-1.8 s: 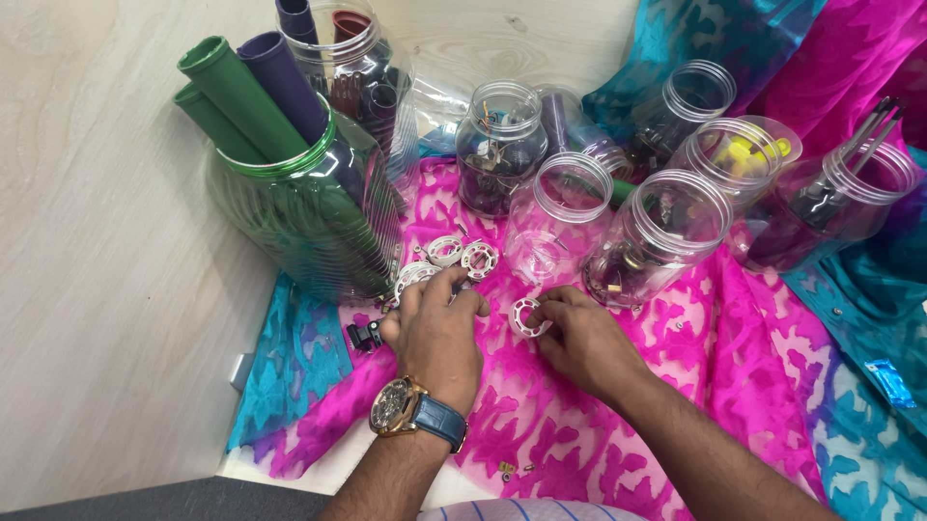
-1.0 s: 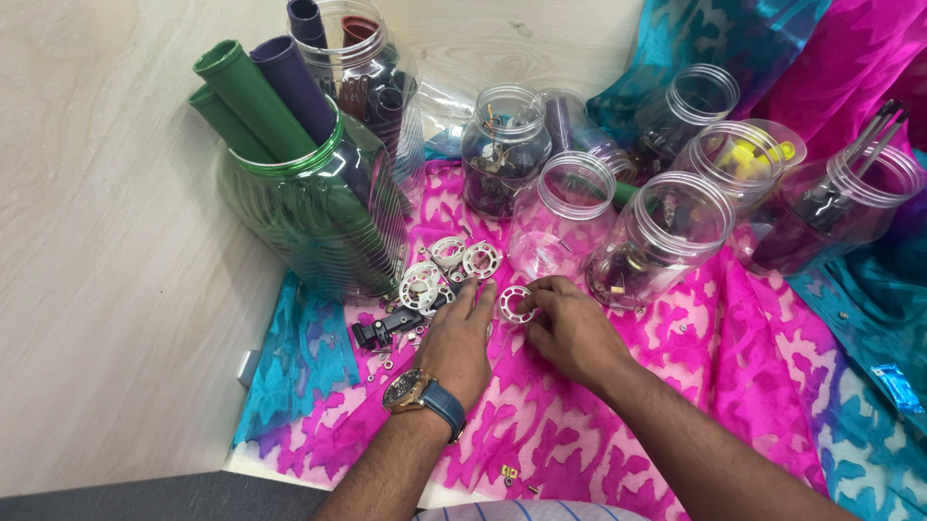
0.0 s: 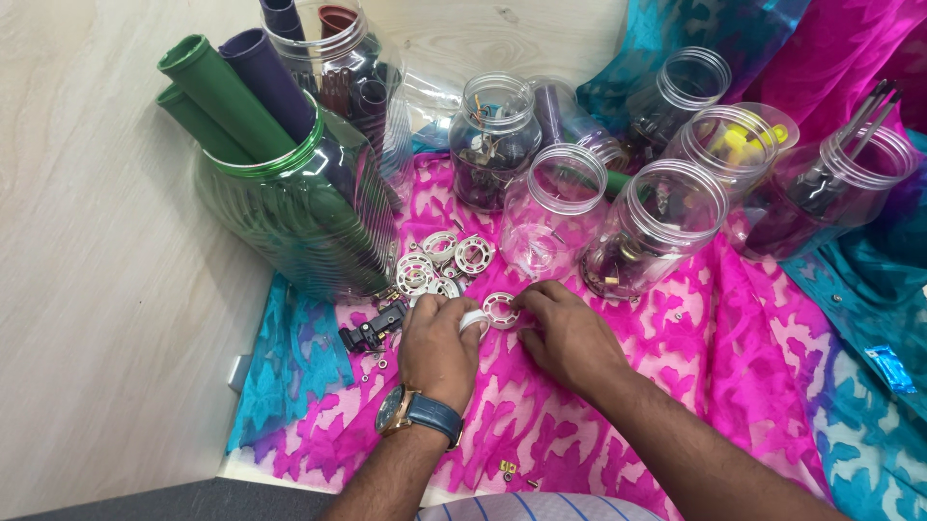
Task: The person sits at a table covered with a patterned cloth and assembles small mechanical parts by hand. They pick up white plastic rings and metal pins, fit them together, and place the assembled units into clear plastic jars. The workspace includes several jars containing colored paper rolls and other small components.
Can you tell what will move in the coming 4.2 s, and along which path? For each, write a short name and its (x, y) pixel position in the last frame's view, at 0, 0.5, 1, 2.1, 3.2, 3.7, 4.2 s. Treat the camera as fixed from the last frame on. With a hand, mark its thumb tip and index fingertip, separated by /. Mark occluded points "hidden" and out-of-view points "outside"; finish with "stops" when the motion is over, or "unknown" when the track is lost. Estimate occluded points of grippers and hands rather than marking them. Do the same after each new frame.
white plastic ring: (501, 308) (531, 279) (592, 176) hidden (537, 223) stops
white plastic ring: (472, 321) (497, 282) (556, 171) hidden (529, 251) stops
white plastic ring: (442, 289) hidden hidden hidden (453, 299) (452, 297) (461, 278)
white plastic ring: (474, 255) (474, 255) (474, 255) (474, 255) (474, 255) (476, 252) (486, 288)
left hand: (483, 324)/(475, 307) (498, 280)/(478, 280) (588, 179)/(544, 176) (607, 187)/(559, 162) (446, 302)/(432, 277) (451, 296)/(441, 287) (476, 287)/(449, 286)
right hand: (522, 336)/(519, 304) (535, 307)/(540, 287) (603, 203)/(608, 199) (618, 186)/(640, 162) (488, 299)/(477, 258) (488, 308)/(485, 260) (491, 311)/(493, 297)

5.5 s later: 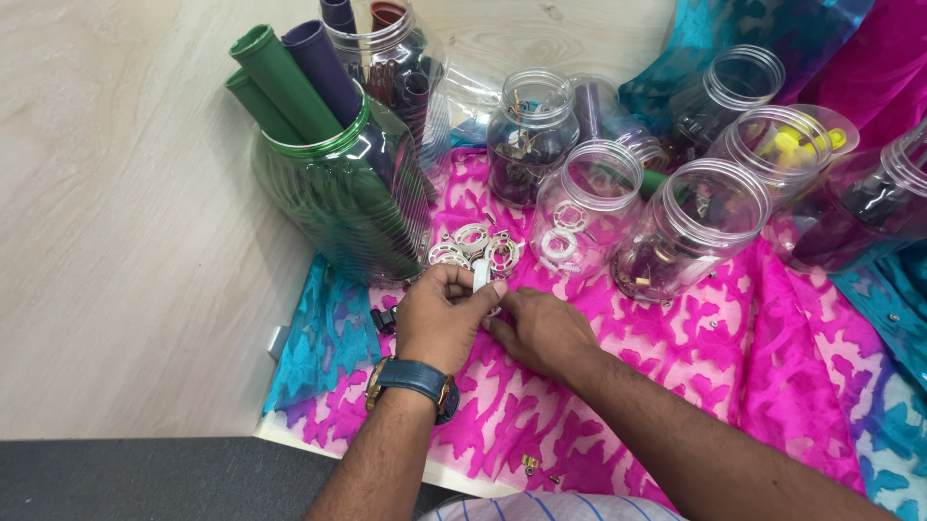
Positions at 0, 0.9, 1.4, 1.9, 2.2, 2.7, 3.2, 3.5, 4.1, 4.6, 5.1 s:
white plastic ring: (481, 276) (525, 184) (620, 162) (616, 158) hidden hidden hidden hidden hidden hidden hidden
white plastic ring: (494, 305) (566, 230) (646, 157) (640, 154) hidden hidden hidden hidden hidden hidden hidden
white plastic ring: (446, 258) (446, 258) (446, 258) (446, 258) (446, 258) (446, 258) (446, 258) (455, 266) (487, 241) (560, 136) (608, 162)
white plastic ring: (503, 255) (503, 255) (503, 255) (503, 255) (503, 255) (503, 255) (503, 255) (494, 259) (501, 262) (567, 186) (638, 163)
left hand: (499, 287)/(479, 289) (546, 198)/(521, 198) (634, 180)/(602, 178) (626, 168)/(604, 162) (625, 168)/(601, 155) (490, 222)/(476, 219) (463, 278)/(453, 260) (467, 276)/(460, 266) (485, 243)/(477, 236) (564, 144)/(561, 140) (618, 168)/(614, 163)
right hand: (490, 323)/(503, 307) (579, 246)/(570, 238) (654, 177)/(649, 171) (644, 176)/(643, 169) (638, 177)/(650, 163) (549, 226)/(554, 214) (498, 279)/(489, 258) (500, 278)/(494, 259) (494, 278)/(496, 258) (573, 213)/(580, 189) (634, 182)/(657, 167)

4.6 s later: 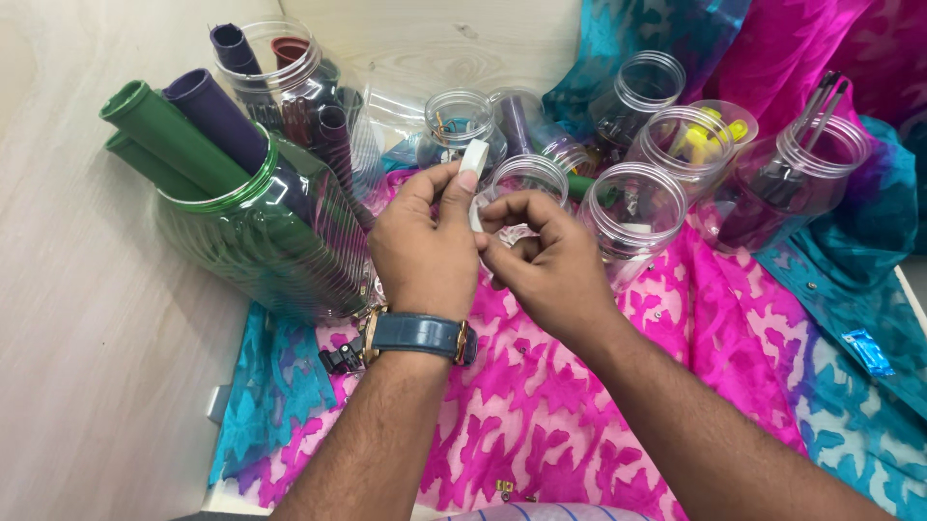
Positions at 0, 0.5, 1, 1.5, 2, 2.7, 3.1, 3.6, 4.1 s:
white plastic ring: (472, 161) (524, 180) (531, 183) hidden hidden hidden hidden hidden hidden
white plastic ring: (478, 214) (544, 184) (547, 183) hidden hidden hidden hidden hidden hidden
white plastic ring: (412, 265) (412, 265) (412, 265) (412, 265) (412, 265) hidden hidden (418, 263) (427, 191)
white plastic ring: hidden (397, 286) (397, 286) (397, 286) hidden hidden hidden (375, 266) (384, 204)
left hand: (467, 176)/(465, 170) (524, 191)/(522, 185) (533, 196)/(525, 190) (496, 198)/(474, 190) (394, 296)/(384, 283) (379, 297)/(382, 293) (386, 296)/(382, 277) (386, 273)/(376, 261) (399, 217)/(386, 212)
right hand: (488, 240)/(492, 215) (543, 202)/(563, 185) (540, 204)/(564, 180) (530, 203)/(551, 177) (431, 276)/(421, 249) (404, 287)/(398, 254) (413, 283)/(402, 256) (409, 271)/(409, 242) (417, 211)/(423, 179)

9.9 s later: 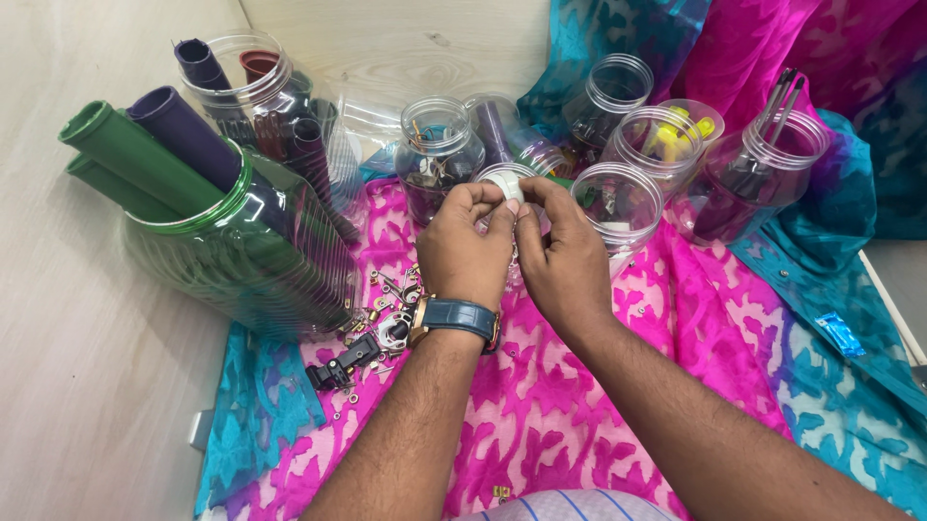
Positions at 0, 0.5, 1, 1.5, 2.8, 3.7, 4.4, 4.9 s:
white plastic ring piece: (394, 333) (394, 333) (394, 333) (394, 333) (388, 326) (399, 331) (409, 328) (407, 320)
left hand: (512, 204)/(495, 197) (512, 203)/(497, 195) (515, 198)/(503, 194) (515, 199)/(505, 195) (401, 342)/(381, 312) (408, 347)/(393, 310) (415, 336)/(409, 310) (423, 329)/(410, 304)
right hand: (522, 208)/(527, 180) (519, 211)/(530, 185) (523, 212)/(524, 191) (523, 212)/(521, 194) (428, 310)/(418, 279) (420, 342)/(410, 308) (425, 345)/(432, 320) (425, 357)/(428, 326)

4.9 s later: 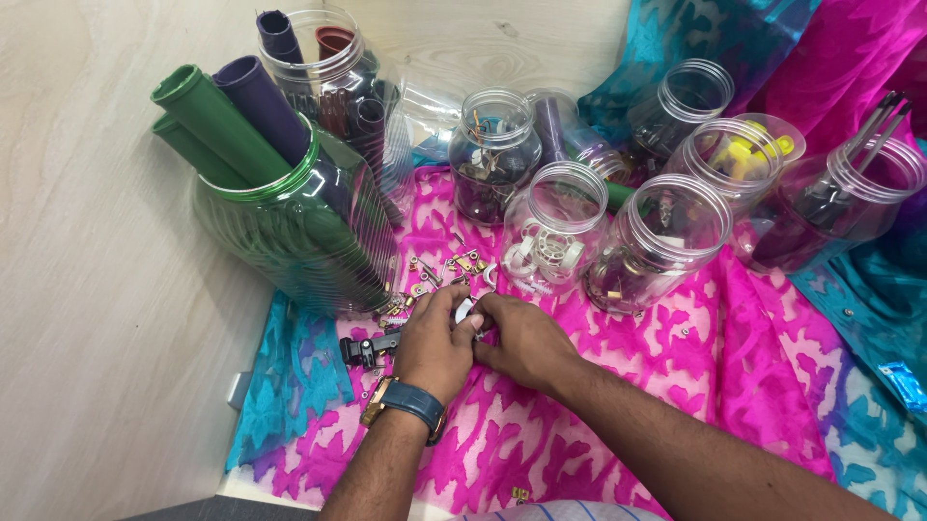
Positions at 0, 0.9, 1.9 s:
white plastic ring piece: (462, 310) (457, 298) (471, 243)
white plastic ring: hidden (484, 308) (516, 234)
left hand: (476, 321)/(465, 294) (468, 306)/(450, 283) (489, 255)/(457, 221)
right hand: (476, 349)/(480, 319) (476, 324)/(483, 305) (525, 247)/(533, 222)

